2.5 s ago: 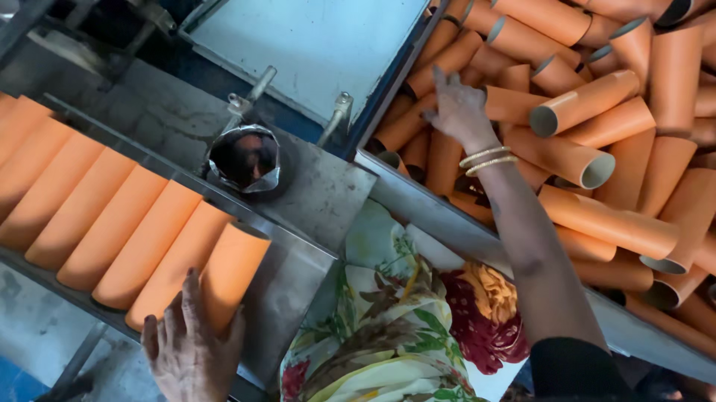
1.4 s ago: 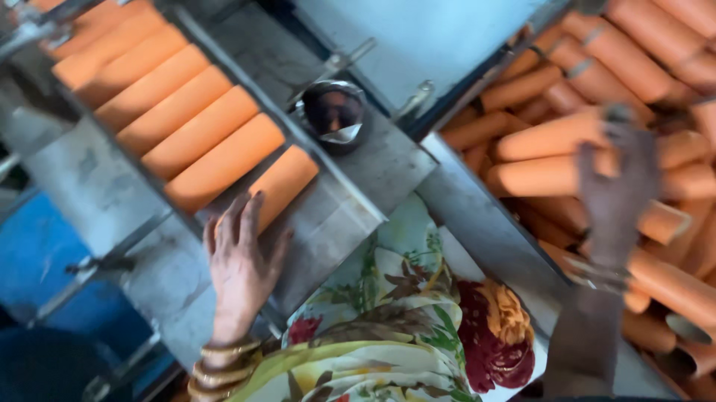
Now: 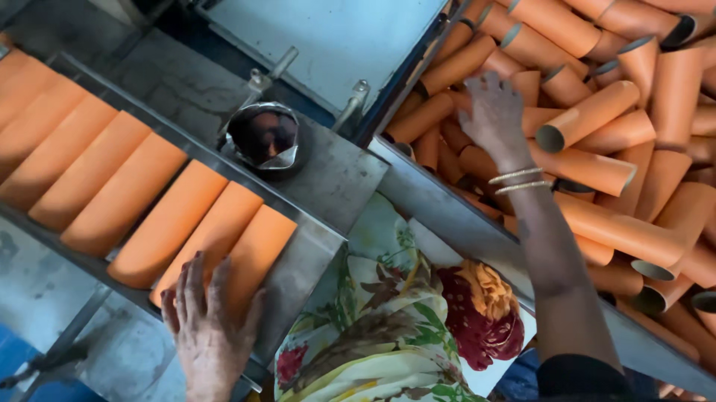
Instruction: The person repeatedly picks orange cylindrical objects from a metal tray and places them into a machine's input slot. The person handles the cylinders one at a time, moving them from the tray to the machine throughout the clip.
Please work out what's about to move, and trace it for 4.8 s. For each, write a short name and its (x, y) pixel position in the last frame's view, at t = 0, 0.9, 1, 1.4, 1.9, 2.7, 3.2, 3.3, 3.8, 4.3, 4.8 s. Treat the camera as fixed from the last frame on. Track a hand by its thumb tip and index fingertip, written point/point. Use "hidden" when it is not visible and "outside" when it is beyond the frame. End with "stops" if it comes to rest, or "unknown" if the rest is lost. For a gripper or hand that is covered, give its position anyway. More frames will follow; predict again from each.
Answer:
orange cardboard tube: (213, 240) (168, 176) stops
orange cardboard tube: (255, 257) (198, 198) stops
orange cardboard tube: hidden (364, 279) (323, 267) (250, 249) (246, 239) (255, 253) (260, 227) stops
orange cardboard tube: (587, 115) (587, 115) (587, 115) (587, 115) (585, 136) (290, 282) (286, 271) (286, 268) (283, 258) (237, 242) (237, 242)
orange cardboard tube: hidden hidden hidden hidden hidden hidden (557, 163) (554, 161) (538, 150) (345, 267) (271, 261)
left hand: (261, 295)/(222, 258) (347, 297)/(332, 242) (316, 300)/(297, 243) (254, 285)/(226, 244) (262, 274)/(225, 240) (281, 299)/(239, 248) unknown
right hand: (465, 114)/(469, 85) (406, 303)/(397, 236) (460, 207)/(460, 160) (633, 111)/(665, 97) (595, 136)/(638, 117) (311, 287)/(284, 233) (466, 145)/(482, 112) (506, 150)/(525, 118) (531, 156)/(564, 119) (408, 262)/(399, 205) (480, 164)/(496, 143)

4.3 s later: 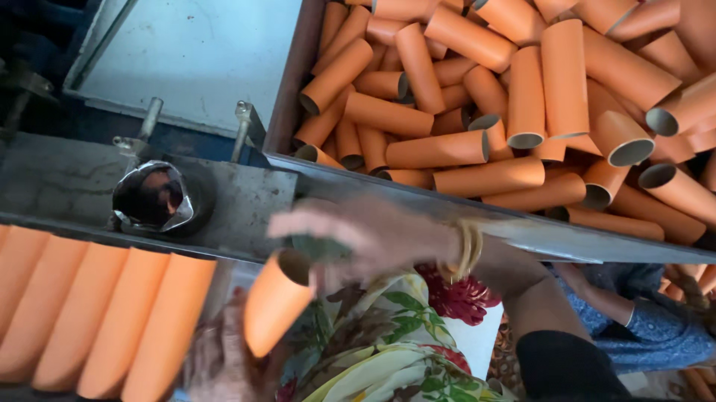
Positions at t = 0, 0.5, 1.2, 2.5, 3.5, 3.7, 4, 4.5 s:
orange cardboard tube: (276, 301) (201, 326) (179, 329) outside stops
orange cardboard tube: hidden (368, 104) (366, 89) (192, 330) (4, 363) stops
orange cardboard tube: hidden hidden hidden (399, 124) (201, 328) (197, 328) (174, 340) (136, 346)
orange cardboard tube: hidden hidden hidden hidden (329, 70) (330, 54) (280, 150) (215, 326)
left hand: (280, 335)/(236, 293) (220, 351)/(165, 328) (228, 344)/(171, 318) (233, 343)/(171, 319) (225, 360)/(173, 338) (226, 355)/(173, 334) (261, 329)/(195, 306) (242, 350)/(180, 322)
right hand: (310, 283)/(280, 230) (391, 136)/(399, 111) (389, 111)/(393, 71) (440, 138)/(429, 126) (329, 95)/(308, 75) (351, 55)/(358, 51) (383, 156)/(391, 152) (370, 93)/(346, 57)

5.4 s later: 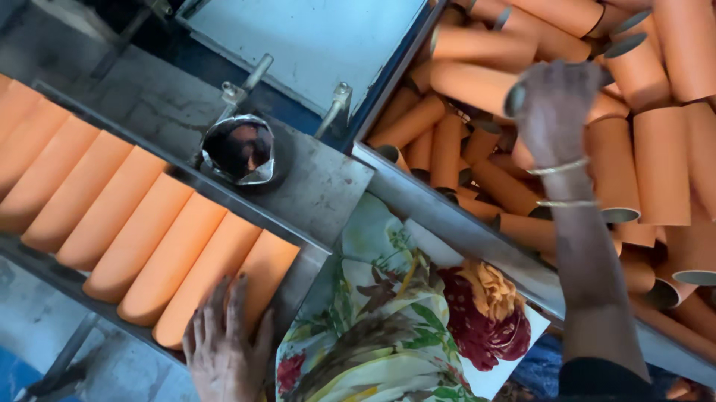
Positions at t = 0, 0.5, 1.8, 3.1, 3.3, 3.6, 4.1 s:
orange cardboard tube: (263, 274) outside stops
orange cardboard tube: (475, 87) (302, 365) (165, 315) (135, 330) (71, 321) stops
orange cardboard tube: hidden (409, 242) (413, 217) (239, 294) (226, 286) (217, 267) (211, 264)
orange cardboard tube: hidden (405, 118) (405, 118) (405, 118) (405, 118) (405, 118) (424, 87)
left hand: (270, 311)/(241, 274) (307, 322)/(309, 282) (221, 304)/(177, 272) (220, 301)/(168, 272) (243, 315)/(181, 273) (227, 300)/(166, 266) (217, 305)/(164, 274)
right hand: (534, 93)/(532, 84) (424, 261)/(427, 248) (487, 185)/(493, 183) (285, 254)/(282, 245) (260, 262)/(253, 250) (255, 248)/(244, 224) (427, 95)/(428, 72)

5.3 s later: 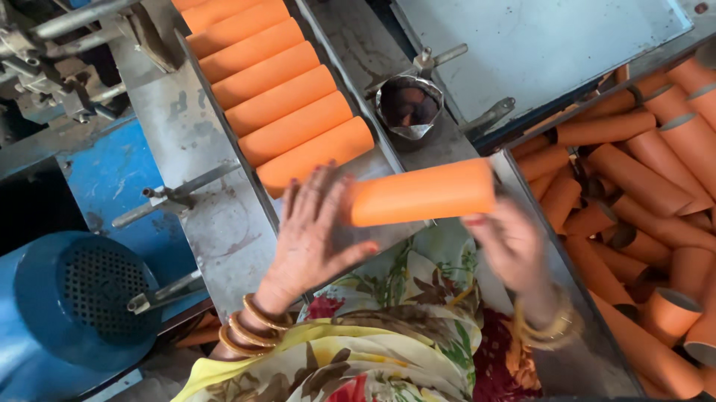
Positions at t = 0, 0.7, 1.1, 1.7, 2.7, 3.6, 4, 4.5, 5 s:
orange cardboard tube: (420, 192) (338, 177) (302, 158) (310, 138) (310, 138) (310, 138) (310, 138) (310, 138) hidden
orange cardboard tube: hidden hidden hidden (492, 166) (350, 171) (527, 150) stops
orange cardboard tube: hidden hidden hidden hidden hidden (495, 243) (348, 167) (419, 132) (419, 132)
orange cardboard tube: hidden hidden hidden hidden hidden outside (713, 284) outside (407, 196)
left hand: (373, 246)/(346, 178) (326, 215)/(313, 169) (327, 218)/(311, 171) (372, 244)/(349, 178) (316, 206)/(301, 162) (414, 254)/(431, 198) (303, 197)/(311, 151) (402, 255)/(415, 203) (344, 222)/(354, 173)
right hand: (473, 222)/(467, 215) (578, 208)/(588, 187) (581, 223)/(598, 195) (578, 207)/(585, 206) (696, 219)/(712, 196) (531, 260)/(543, 234) (694, 311)/outside (646, 295)/outside (700, 286)/outside

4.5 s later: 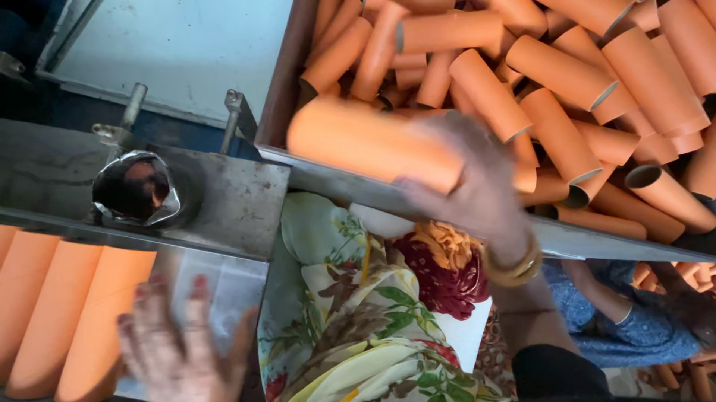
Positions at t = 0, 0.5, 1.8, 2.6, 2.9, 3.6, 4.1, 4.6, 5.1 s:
orange cardboard tube: (375, 145) (166, 299) outside stops
orange cardboard tube: (490, 95) (490, 95) (144, 310) (20, 319) stops
orange cardboard tube: hidden hidden (477, 141) (318, 288) (183, 303) outside stops
orange cardboard tube: hidden hidden hidden (466, 153) (466, 153) (408, 140) (185, 303) (144, 312) (93, 315)
left hand: (246, 318)/(195, 283) (179, 340)/(127, 306) (157, 356)/(101, 329) (306, 323)/(269, 262) (201, 337)/(135, 306) (260, 309)/(202, 270) (203, 340)/(129, 306) (161, 343)/(96, 327) (156, 339)/(87, 327)
right hand: (403, 184)/(417, 134) (457, 113)/(473, 76) (466, 151)/(472, 128) (363, 303)/(355, 281) (491, 140)/(519, 107) (455, 165)/(449, 159) (379, 152)/(360, 127) (357, 163)/(368, 139) (404, 86)/(408, 78)

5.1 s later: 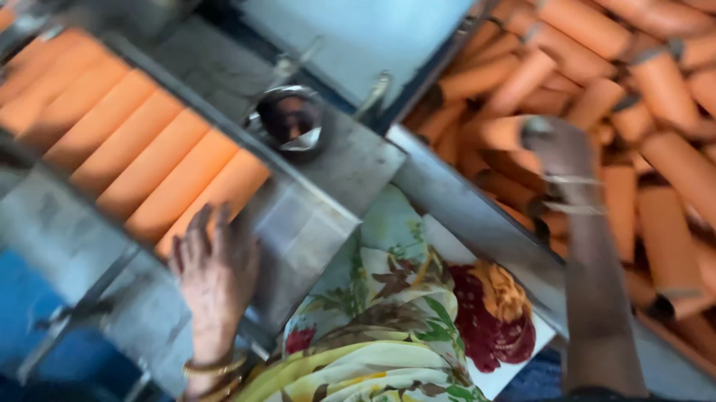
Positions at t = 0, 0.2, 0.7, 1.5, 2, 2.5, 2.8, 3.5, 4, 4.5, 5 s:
orange cardboard tube: (220, 199) (198, 213) (157, 179) stops
orange cardboard tube: (509, 134) (546, 102) (302, 231) (265, 240) (278, 237) (269, 229) (254, 221) (198, 211) (195, 183) stops
orange cardboard tube: hidden (564, 150) (357, 232) (214, 224) (230, 218) (221, 213) (207, 205) (166, 167) stops
orange cardboard tube: hidden hidden hidden hidden hidden hidden hidden (473, 130) (261, 211) (213, 202) (213, 202)
orange cardboard tube: hidden hidden hidden hidden hidden hidden hidden (464, 64) (351, 231) (339, 246) (250, 217)
left hand: (254, 241)/(222, 203) (270, 245)/(236, 204) (298, 270)/(268, 212) (266, 285)/(236, 231) (278, 266)/(242, 207) (268, 264)/(226, 217) (256, 261)/(211, 221) (301, 251)/(250, 202) (268, 251)/(225, 201) (334, 281)/(301, 215) (261, 246)/(222, 200)
right hand: (536, 134)/(542, 129) (591, 141)/(588, 129) (342, 211)/(313, 193) (325, 131)/(308, 117) (499, 111)/(511, 88) (501, 90)/(531, 65) (497, 91)/(519, 63) (516, 111)/(526, 87) (360, 199)/(356, 180) (355, 245)/(353, 228) (452, 75)/(463, 54)

